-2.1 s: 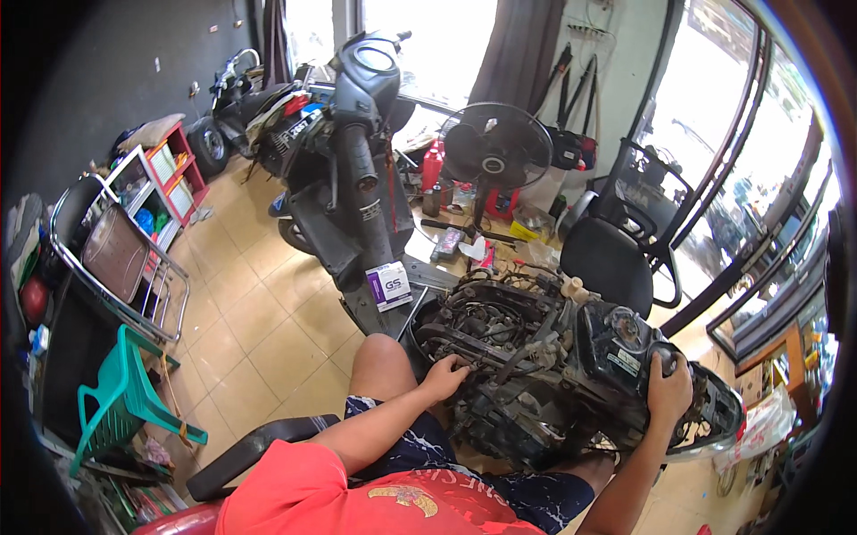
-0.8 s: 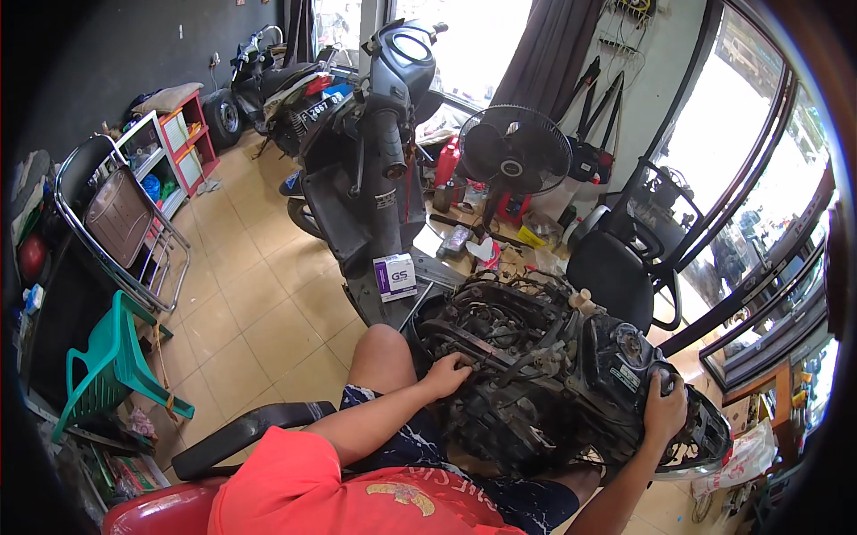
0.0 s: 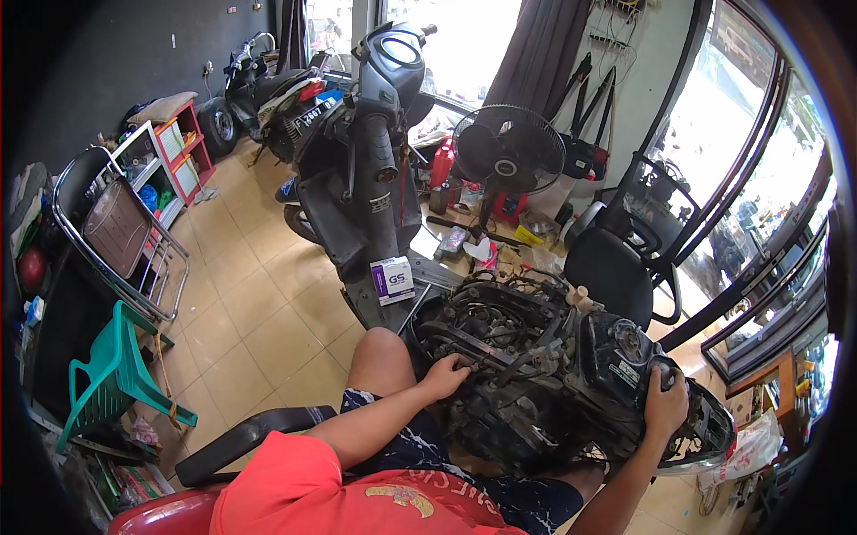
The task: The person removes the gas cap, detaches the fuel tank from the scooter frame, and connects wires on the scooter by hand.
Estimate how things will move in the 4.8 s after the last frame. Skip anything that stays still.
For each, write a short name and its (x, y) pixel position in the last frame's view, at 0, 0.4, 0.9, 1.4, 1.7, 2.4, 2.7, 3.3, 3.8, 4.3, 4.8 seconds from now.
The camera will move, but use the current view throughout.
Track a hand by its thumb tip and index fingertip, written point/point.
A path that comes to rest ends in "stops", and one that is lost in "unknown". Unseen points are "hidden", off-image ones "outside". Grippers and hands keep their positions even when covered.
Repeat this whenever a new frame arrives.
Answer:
left hand: (469, 369)/(468, 367) (469, 369)/(469, 367) (469, 369)/(469, 366) (466, 369)/(466, 366) (455, 366)/(456, 363) (450, 360)/(451, 357) stops

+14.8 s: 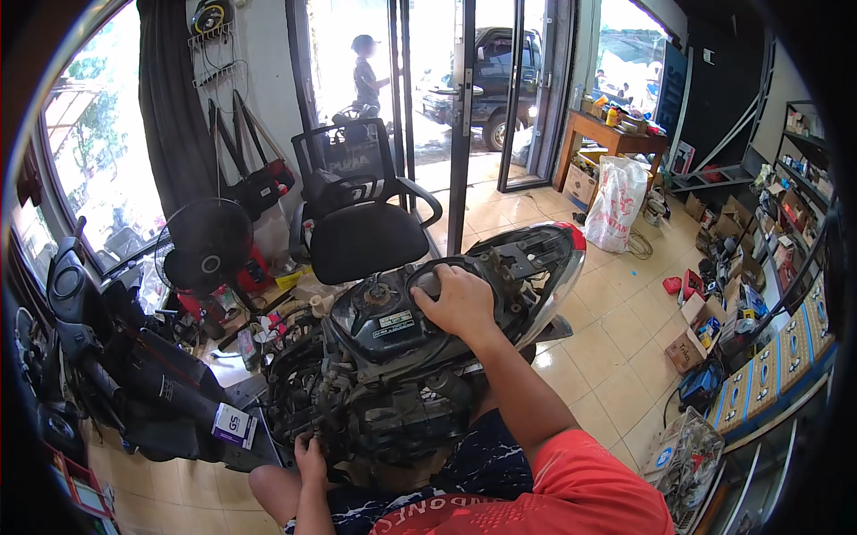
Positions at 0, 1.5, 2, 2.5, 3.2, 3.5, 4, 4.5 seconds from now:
left hand: (315, 436)/(315, 432) (316, 436)/(315, 432) (315, 436)/(314, 432) (314, 436)/(314, 433) (315, 436)/(315, 433) (315, 437)/(314, 434) (319, 434)/(318, 430) (312, 450)/(313, 450)

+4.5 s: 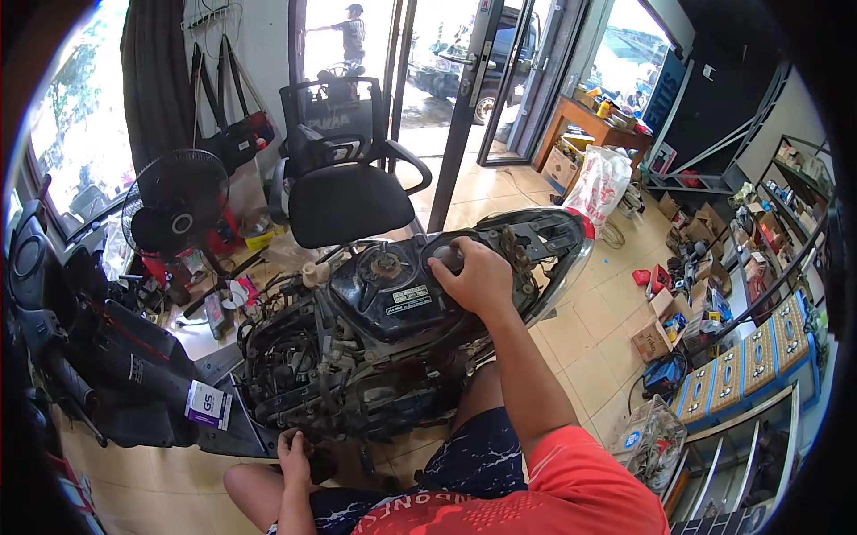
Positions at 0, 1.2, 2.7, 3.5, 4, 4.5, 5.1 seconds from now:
left hand: (297, 432)/(298, 430) (272, 439)/(268, 435) (248, 417)/(248, 412) (209, 350)/(209, 349) (235, 337)/(237, 338) (251, 341)/(250, 347) (252, 390)/(253, 382)
right hand: (435, 261)/(458, 247) (439, 244)/(459, 226) (365, 459)/(357, 439) (410, 190)/(406, 172) (320, 221)/(321, 211) (322, 240)/(328, 227) (320, 237)/(331, 225)

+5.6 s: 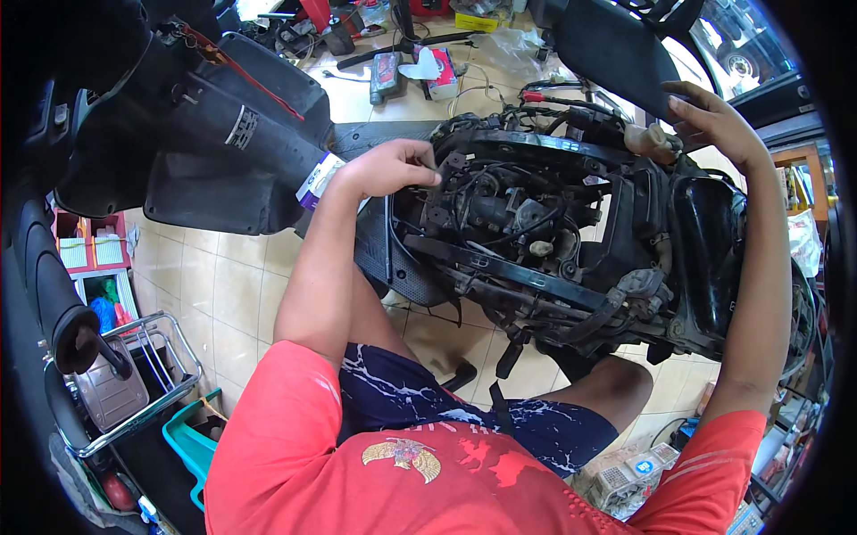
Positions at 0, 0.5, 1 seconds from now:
black-sleeved wire with yellow and green leads: (434, 191) (498, 107) (569, 81)
left hand: (436, 180)/(432, 177) (486, 83)/(496, 81) (530, 72)/(541, 64)
right hand: (671, 101)/(668, 86) (645, 84)/(622, 54) (565, 147)/(558, 137)

